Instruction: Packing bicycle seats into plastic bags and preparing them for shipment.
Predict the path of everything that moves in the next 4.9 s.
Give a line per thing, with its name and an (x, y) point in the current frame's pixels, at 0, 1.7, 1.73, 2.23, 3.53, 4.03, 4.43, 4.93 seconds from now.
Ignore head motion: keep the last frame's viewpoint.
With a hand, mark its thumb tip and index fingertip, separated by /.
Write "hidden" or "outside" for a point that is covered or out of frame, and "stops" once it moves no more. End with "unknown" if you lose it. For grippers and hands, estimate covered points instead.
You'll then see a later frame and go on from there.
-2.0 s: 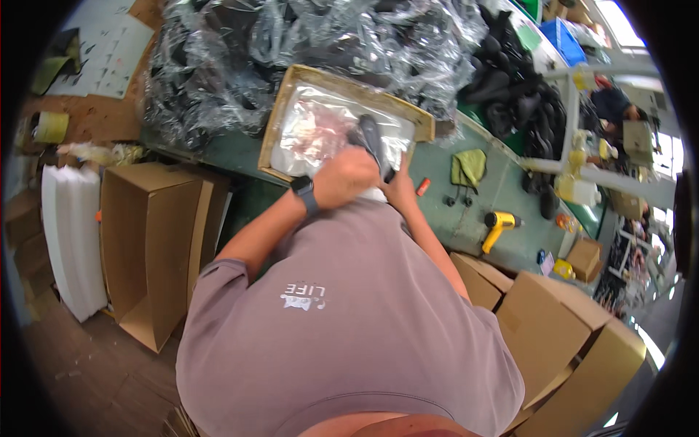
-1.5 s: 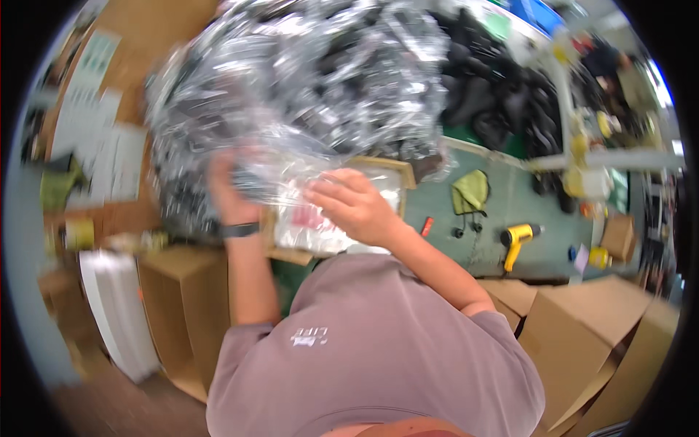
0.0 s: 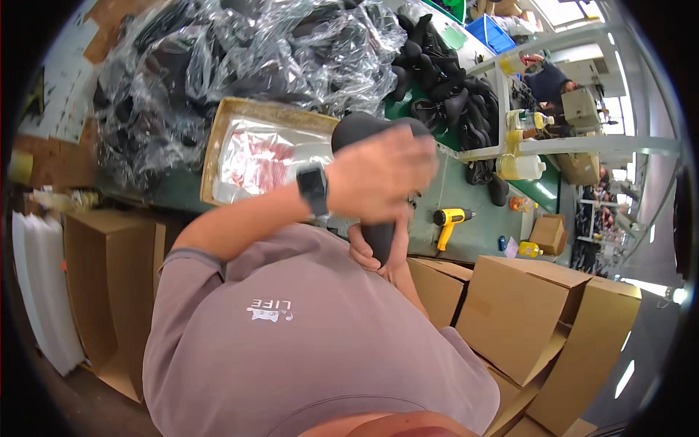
black bicycle seat: (377, 164) (289, 171) (293, 170) (287, 180) hidden hidden hidden hidden
black bicycle seat: (479, 172) (479, 172) (479, 172) (479, 172) (479, 172) (479, 172) (479, 172) (471, 186)
clear plastic bag: (268, 158) (245, 192) (244, 196) (251, 197) hidden hidden hidden hidden
left hand: (406, 203)/(429, 179) (287, 205)/(293, 205) (283, 206)/(291, 208) (263, 221)/(266, 221) (109, 205)/(107, 211) (358, 196)/(359, 188) (365, 207)/(367, 195) (384, 207)/(382, 193)
right hand: (409, 204)/(355, 204) (307, 200)/(304, 188) (308, 199)/(306, 190) (309, 219)/(316, 171) (328, 242)/(325, 225) (383, 216)/(390, 204) (467, 174)/(476, 176) (470, 179)/(470, 191)

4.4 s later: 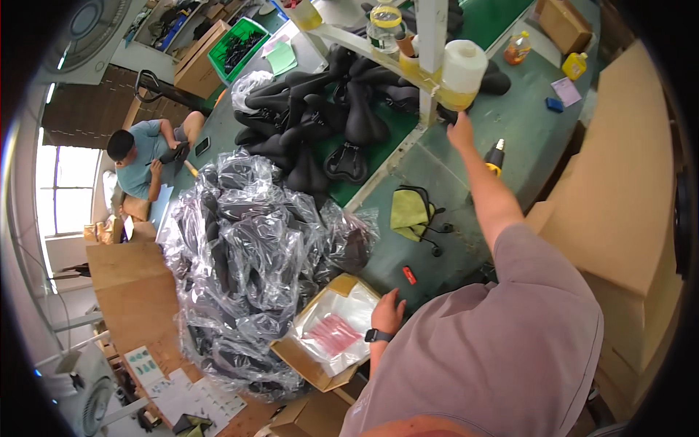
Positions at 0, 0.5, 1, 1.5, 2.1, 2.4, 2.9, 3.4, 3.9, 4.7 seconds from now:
black bicycle seat: (448, 113) (463, 139) (372, 296) (354, 328) (346, 383) (341, 392) (346, 393) (344, 397) (346, 402) (354, 395)
left hand: (404, 300)/(397, 288) (415, 288)/(405, 275) (355, 301)/(346, 287) (382, 354)/(372, 334) (309, 378)/(291, 364) (321, 384)/(307, 373) (328, 380)/(311, 372) (341, 395)/(308, 374) (321, 388)/(312, 377) (335, 384)/(322, 367)
right hand: (450, 122)/(457, 109) (455, 131)/(471, 131) (407, 302)/(401, 275) (394, 316)/(382, 341) (381, 365)/(374, 391) (374, 371)/(371, 399) (381, 372)/(373, 402) (389, 377)/(372, 401) (383, 385)/(376, 404) (394, 372)/(386, 397)

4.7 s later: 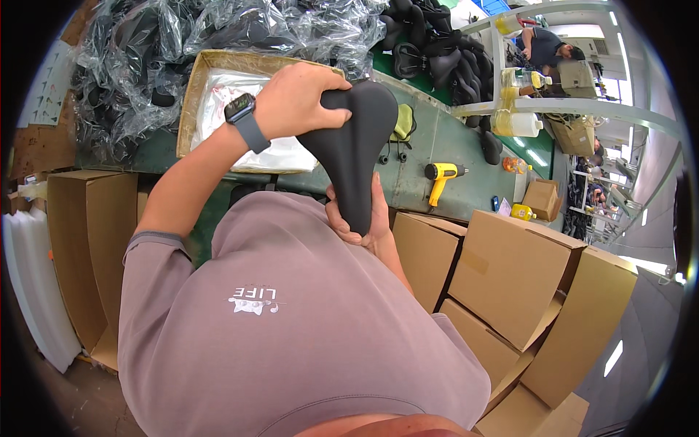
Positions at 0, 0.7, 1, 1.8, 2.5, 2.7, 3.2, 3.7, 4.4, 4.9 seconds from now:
black bicycle seat: (352, 142) (355, 141) (407, 153) (291, 142) (293, 98) (343, 87) (302, 100) (111, 22) hidden hidden
black bicycle seat: (407, 60) (407, 60) (407, 60) (407, 60) (407, 60) (407, 60) (407, 60) (407, 60) (407, 64) (383, 89)
clear plastic bag: (235, 120) (235, 120) (258, 119) (247, 115) (249, 124) (252, 120) (288, 111) (115, 25) hidden hidden
left hand: (343, 112)/(344, 88) (345, 81)/(342, 82) (317, 116)/(307, 113) (272, 113)/(271, 111) (271, 142)/(279, 144) (197, 117)/(205, 113) (276, 188)/(283, 177) (130, 23)/(130, 20) (327, 138)/(331, 134) (367, 97)/(363, 84)
right hand: (382, 170)/(333, 196) (390, 170)/(344, 196) (393, 195)/(363, 203) (301, 164)/(308, 128) (307, 130)/(298, 129) (352, 124)/(323, 123) (301, 139)/(313, 120) (298, 155)/(295, 122) (412, 67)/(419, 84) (380, 118)/(384, 119)

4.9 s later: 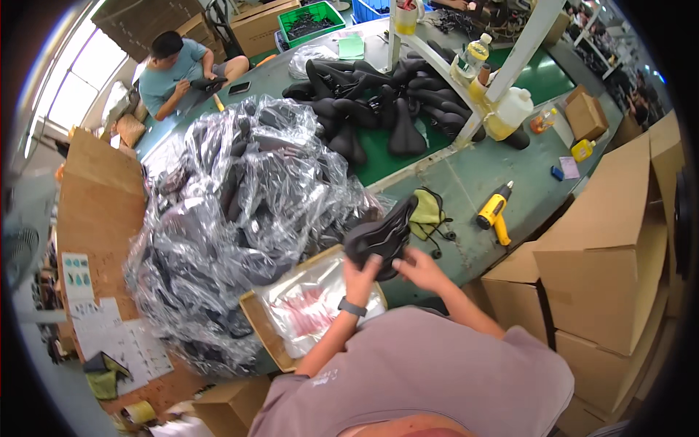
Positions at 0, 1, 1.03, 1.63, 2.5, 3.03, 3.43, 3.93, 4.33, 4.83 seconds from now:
black bicycle seat: (380, 237) (335, 405) (336, 404) (374, 392) (328, 324) (305, 328) (311, 359) (316, 369) (303, 386) (319, 366)
clear plastic bag: (311, 306) (311, 306) (311, 306) (325, 296) (322, 309) (298, 343) (306, 342) (317, 350) (306, 355) (314, 349)
left hand: (374, 257)/(365, 243) (303, 307)/(303, 298) (287, 303)/(289, 297) (356, 283)/(352, 284) (329, 314)/(331, 311) (261, 373)/(262, 366) (338, 342)/(342, 339) (310, 364)/(319, 347) (318, 347)/(279, 341) (276, 366)/(273, 349)
right hand: (400, 258)/(405, 248) (398, 343)/(384, 381) (399, 342)/(385, 381) (423, 364)/(414, 359) (360, 314)/(359, 303) (347, 300)/(339, 307) (353, 339)/(351, 333) (370, 343)/(357, 331) (357, 361)/(343, 345) (373, 346)/(361, 334)

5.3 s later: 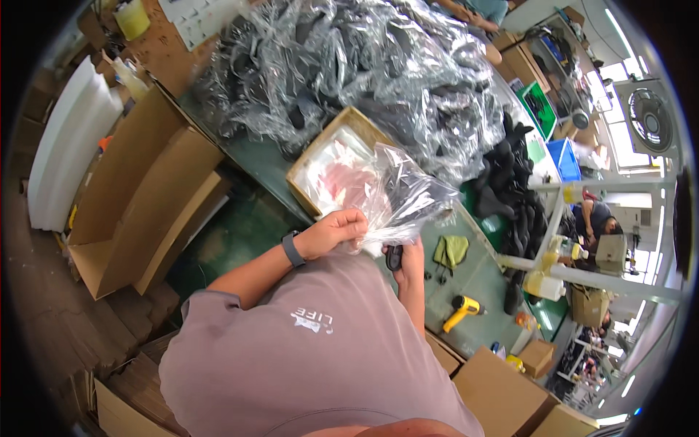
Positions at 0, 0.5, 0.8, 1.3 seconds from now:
black bicycle seat: (411, 197) (341, 11) hidden hidden
clear plastic bag: (404, 199) (342, 17) hidden hidden
clear plastic bag: (347, 191) (362, 201) (433, 245) (439, 254)
left hand: (366, 239)/(369, 232) (325, 20)/(329, 24) (430, 243)/(432, 234) (434, 258)/(431, 254)
right hand: (397, 234)/(399, 222) (398, 244)/(419, 223) (434, 272)/(431, 267) (445, 260)/(441, 267)

